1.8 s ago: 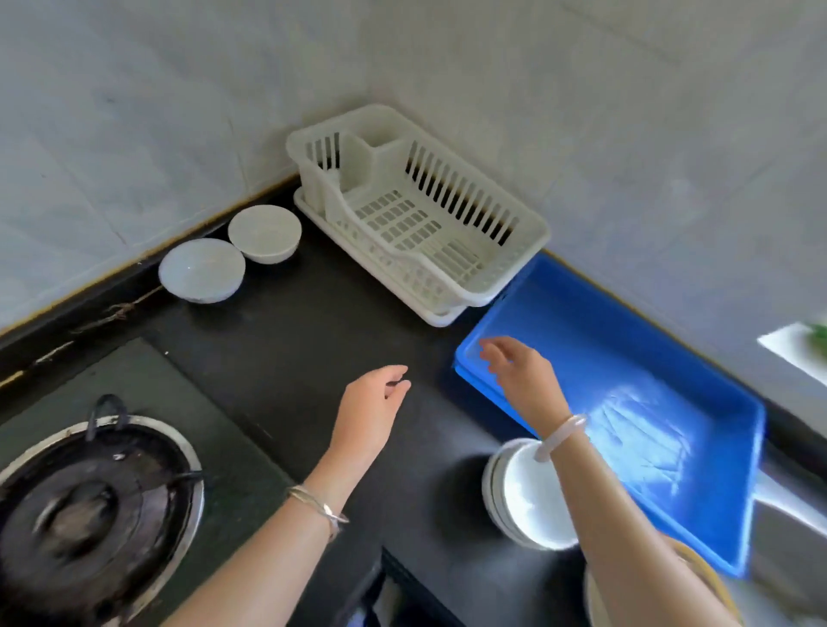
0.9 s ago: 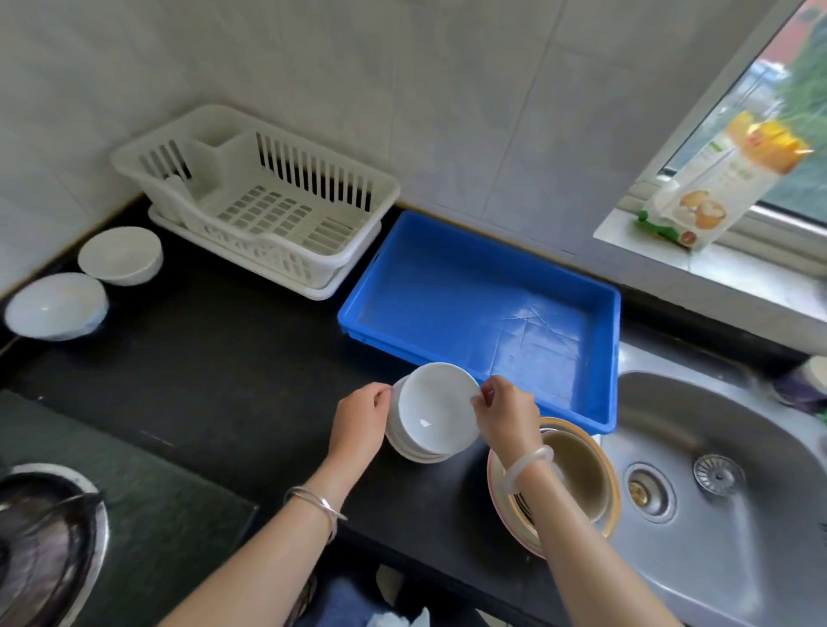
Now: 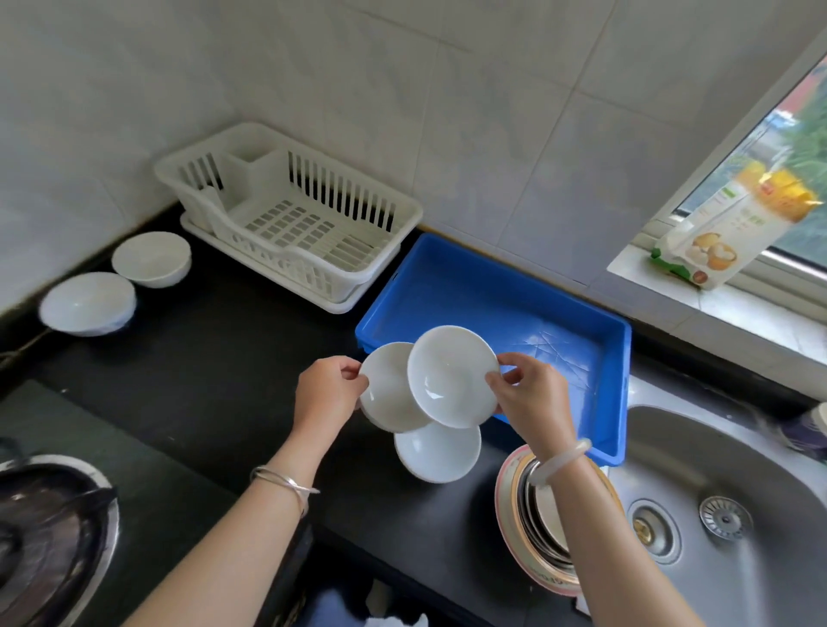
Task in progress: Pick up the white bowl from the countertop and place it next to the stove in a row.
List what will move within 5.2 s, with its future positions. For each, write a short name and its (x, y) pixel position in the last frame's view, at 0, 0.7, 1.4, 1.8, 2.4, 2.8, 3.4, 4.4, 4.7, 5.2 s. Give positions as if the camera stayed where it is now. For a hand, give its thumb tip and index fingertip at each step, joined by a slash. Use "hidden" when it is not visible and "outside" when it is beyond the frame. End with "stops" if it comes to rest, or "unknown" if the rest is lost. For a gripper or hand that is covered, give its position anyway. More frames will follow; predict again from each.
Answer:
small white bowl: (452, 376) (272, 312) (226, 302) (225, 300) (210, 289) stops
white bowl: (394, 387) (200, 356) (149, 342) stops
white bowl: (438, 445) (438, 445) (438, 445) (438, 445) (438, 445) (438, 445) (438, 445) (447, 433) (452, 412) (359, 358)
wide cream-white bowl: hidden hidden hidden hidden hidden hidden hidden (422, 444) (415, 438) (288, 399)
left hand: (360, 376)/(362, 363) (157, 372)/(162, 361) (118, 368)/(113, 362) (122, 366)/(120, 366) (128, 365)/(123, 367) (132, 369)/(128, 363) (314, 398)/(319, 391) (401, 437)/(401, 417) (385, 434)/(380, 415) (246, 420)/(236, 404)
right hand: (492, 372)/(487, 365) (307, 310)/(306, 303) (258, 297)/(258, 290) (255, 300)/(256, 293) (234, 293)/(241, 285) (236, 286)/(245, 287) (401, 358)/(393, 361) (490, 417)/(494, 435) (494, 403)/(493, 419) (396, 356)/(389, 362)

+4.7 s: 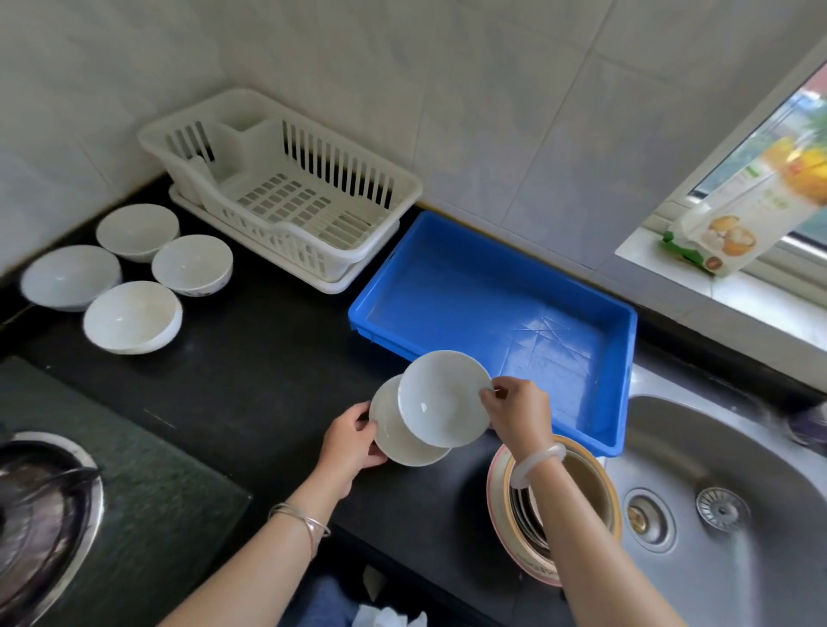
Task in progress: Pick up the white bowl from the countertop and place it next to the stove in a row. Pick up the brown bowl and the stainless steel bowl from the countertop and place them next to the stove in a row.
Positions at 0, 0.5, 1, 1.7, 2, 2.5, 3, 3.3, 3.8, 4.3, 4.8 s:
white bowl: (446, 398) (350, 341) (279, 309) (268, 309) (260, 302) (256, 300) stops
wide cream-white bowl: (408, 423) (277, 380) (202, 367) (197, 365) (198, 363) (196, 362) stops
brown bowl: (574, 496) (574, 496) (574, 496) (574, 496) (574, 496) (574, 496) (574, 496) (574, 496) (566, 498) (591, 502) (625, 493)
brown bowl: hidden hidden hidden hidden hidden hidden hidden hidden hidden (554, 519) (563, 501)
left hand: (376, 419)/(372, 399) (232, 401)/(223, 384) (157, 397)/(151, 382) (157, 394)/(148, 381) (158, 392)/(149, 381) (160, 394)/(150, 384) (297, 414)/(304, 403) (472, 445)/(474, 430) (540, 474)/(542, 448) (546, 465)/(545, 465) (546, 459)/(546, 468)
right hand: (489, 390)/(487, 407) (389, 339)/(381, 345) (314, 312)/(306, 311) (298, 312)/(296, 314) (292, 306)/(286, 307) (286, 306)/(291, 308) (384, 347)/(370, 348) (563, 446)/(555, 439) (602, 502)/(611, 511) (631, 512)/(640, 522) (658, 520)/(660, 516)

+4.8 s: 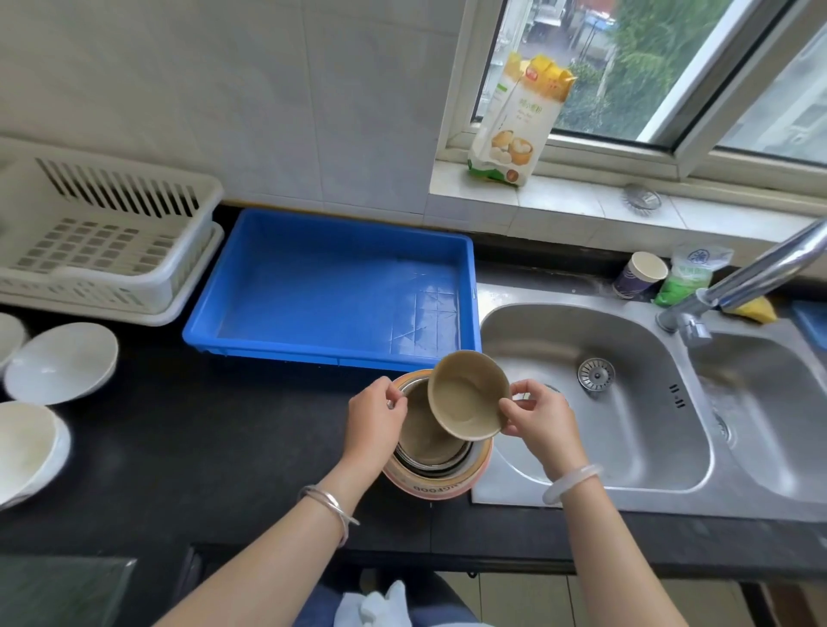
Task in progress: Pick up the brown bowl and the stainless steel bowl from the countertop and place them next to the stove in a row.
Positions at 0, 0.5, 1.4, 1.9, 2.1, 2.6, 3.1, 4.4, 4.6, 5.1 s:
brown bowl: (469, 394) (401, 368) (150, 388) (140, 389) stops
brown bowl: (428, 424) (341, 395) (123, 472) (119, 469) (120, 470) (103, 474) stops
stainless steel bowl: hidden (421, 408) (421, 408) (421, 408) (421, 408) (421, 408) (421, 408) (475, 406) (480, 406) (486, 400)
left hand: (403, 395)/(403, 403) (299, 389)/(298, 397) (65, 511)/(66, 515) (59, 507)/(59, 509) (55, 507)/(54, 507) (46, 500)/(49, 482) (351, 414)/(351, 400) (410, 421)/(404, 390) (399, 406)/(398, 378) (400, 386)/(398, 395)
right hand: (505, 404)/(504, 401) (438, 369)/(436, 361) (196, 376)/(191, 373) (181, 378)/(184, 371) (180, 377)/(188, 371) (212, 360)/(211, 362) (464, 403)/(461, 401) (514, 413)/(519, 423) (519, 413)/(522, 422) (525, 410)/(524, 410)

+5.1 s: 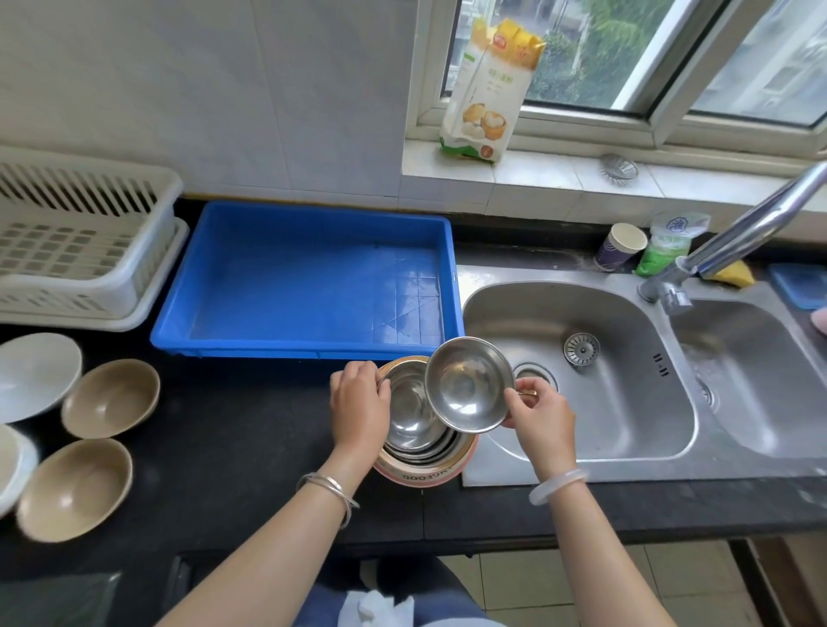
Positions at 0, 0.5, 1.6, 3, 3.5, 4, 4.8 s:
stainless steel bowl: (469, 384) (432, 370) (203, 408) stops
stainless steel bowl: (413, 406) (365, 387) (188, 502) (171, 503) stops
stainless steel bowl: hidden (413, 416) (413, 416) (413, 416) (413, 416) (412, 404) (344, 392)
left hand: (382, 375)/(380, 385) (323, 368)/(322, 384) (124, 521)/(129, 532) (273, 428)/(268, 419) (378, 406)/(379, 380) (377, 376)/(370, 383) (299, 377)/(298, 400)
right hand: (510, 391)/(509, 391) (473, 372)/(472, 369) (248, 388)/(246, 388) (418, 379)/(413, 379) (461, 416)/(469, 401) (461, 413)/(470, 403) (469, 403)/(472, 395)

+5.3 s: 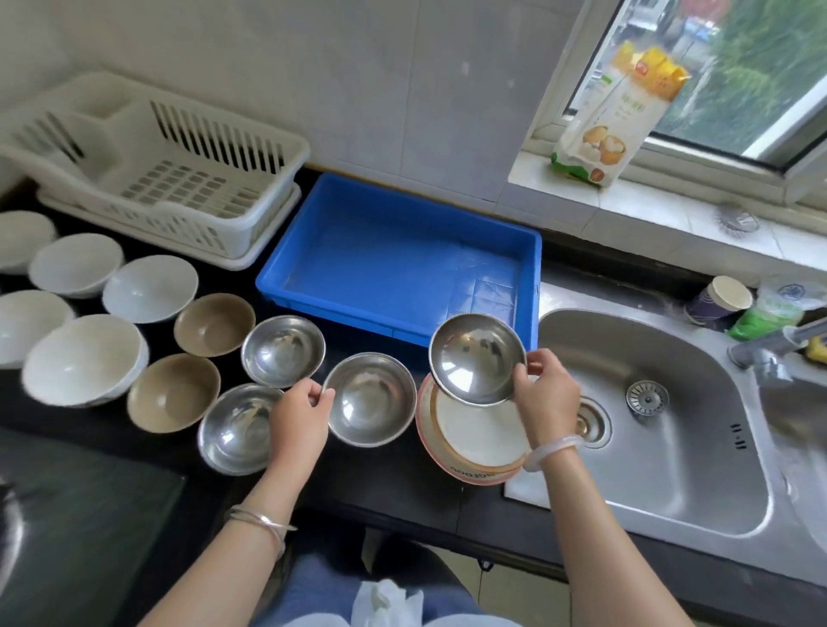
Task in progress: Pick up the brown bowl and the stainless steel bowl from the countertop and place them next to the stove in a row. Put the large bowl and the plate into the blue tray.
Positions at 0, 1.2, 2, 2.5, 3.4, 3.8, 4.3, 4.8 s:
stainless steel bowl: (370, 399) (341, 454) stops
stainless steel bowl: (477, 359) (362, 367) stops
large orange-rimmed bowl: (482, 418) (482, 418) (483, 414) (478, 412) (558, 430) (588, 491) (583, 494) (587, 498)
left hand: (328, 387)/(327, 406) (294, 456)/(299, 457) (329, 412)/(327, 411) (433, 404)/(429, 406) (509, 393)/(513, 389) (544, 453)/(539, 449) (543, 461)/(537, 451) (452, 417)/(443, 391)
right hand: (523, 364)/(519, 363) (409, 358)/(406, 358) (502, 369)/(496, 355) (529, 417)/(518, 425) (619, 461)/(608, 478) (650, 531)/(635, 543) (635, 524)/(627, 523) (541, 402)/(545, 392)

